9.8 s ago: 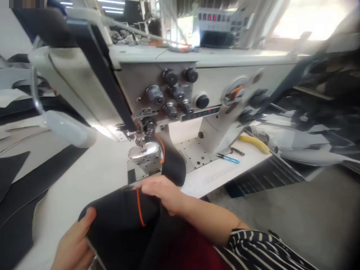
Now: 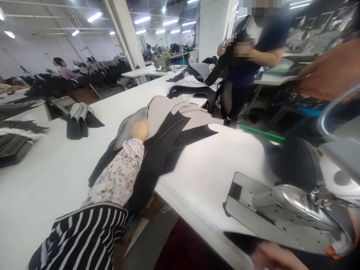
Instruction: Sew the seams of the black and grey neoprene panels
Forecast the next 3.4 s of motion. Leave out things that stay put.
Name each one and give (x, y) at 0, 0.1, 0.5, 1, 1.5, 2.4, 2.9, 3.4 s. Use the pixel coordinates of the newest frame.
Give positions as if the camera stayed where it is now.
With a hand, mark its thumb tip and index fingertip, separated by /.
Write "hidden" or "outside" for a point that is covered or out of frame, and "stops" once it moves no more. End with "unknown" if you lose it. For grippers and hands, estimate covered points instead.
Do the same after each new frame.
black and grey neoprene panel with orange trim: (143, 143) (148, 148) (190, 206) (212, 204) (230, 247) outside outside (300, 269)
left hand: (151, 121)/(147, 120) (153, 127)/(151, 124) (179, 199)/(182, 177) (212, 165)/(207, 164) (201, 179)/(196, 190) (253, 217)/(259, 212) (302, 259)/(334, 239) (306, 234)/(332, 232)

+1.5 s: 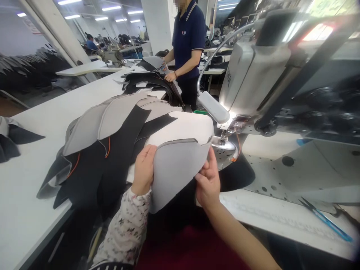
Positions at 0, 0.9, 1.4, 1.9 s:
black and grey neoprene panel with orange trim: (177, 180) (195, 185) (211, 179) (216, 175)
left hand: (153, 146)/(153, 156) (187, 156)/(194, 155) (216, 169)/(224, 150) (217, 156)/(226, 148)
right hand: (195, 173)/(210, 148) (207, 167)/(205, 165) (220, 153)/(221, 157) (234, 152)/(233, 144)

